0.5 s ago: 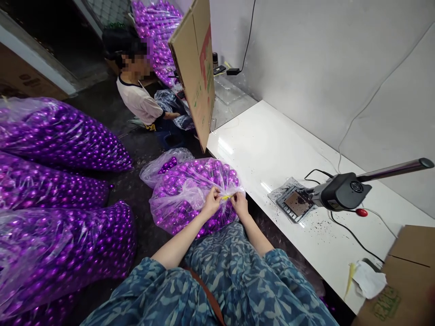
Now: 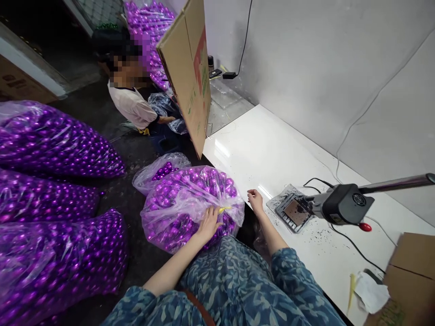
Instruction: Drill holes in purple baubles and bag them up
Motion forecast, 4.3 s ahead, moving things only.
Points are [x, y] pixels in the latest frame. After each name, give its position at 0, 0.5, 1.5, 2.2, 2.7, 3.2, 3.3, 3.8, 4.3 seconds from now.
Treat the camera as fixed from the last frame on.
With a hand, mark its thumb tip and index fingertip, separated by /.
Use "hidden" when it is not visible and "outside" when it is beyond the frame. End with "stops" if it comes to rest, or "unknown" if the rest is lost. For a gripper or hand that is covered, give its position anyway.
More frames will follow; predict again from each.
large clear bag of purple baubles: [192, 208] [197, 201] [194, 205] [190, 208] [186, 209] [182, 207] [181, 206] [170, 212] [160, 216]
left hand: [220, 222]/[219, 208] [224, 220]/[223, 209] [176, 216]/[180, 210] [202, 223]/[192, 202] [197, 215]/[193, 208] unknown
right hand: [249, 194]/[247, 193] [237, 163]/[234, 162] [234, 222]/[245, 207] [213, 211]/[213, 205] [196, 216]/[193, 209] [235, 213]/[232, 212] [234, 212]/[232, 211] [205, 206]/[207, 199] [209, 222]/[210, 225]

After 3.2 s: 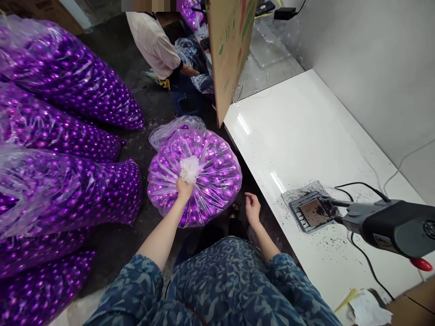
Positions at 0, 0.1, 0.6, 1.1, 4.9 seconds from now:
large clear bag of purple baubles: [193, 176] [192, 175] [181, 178] [171, 179] [207, 183]
right hand: [246, 197]/[243, 195] [245, 195]/[243, 194] [216, 181]/[219, 174] [217, 197]/[217, 200] [230, 206]/[236, 202]

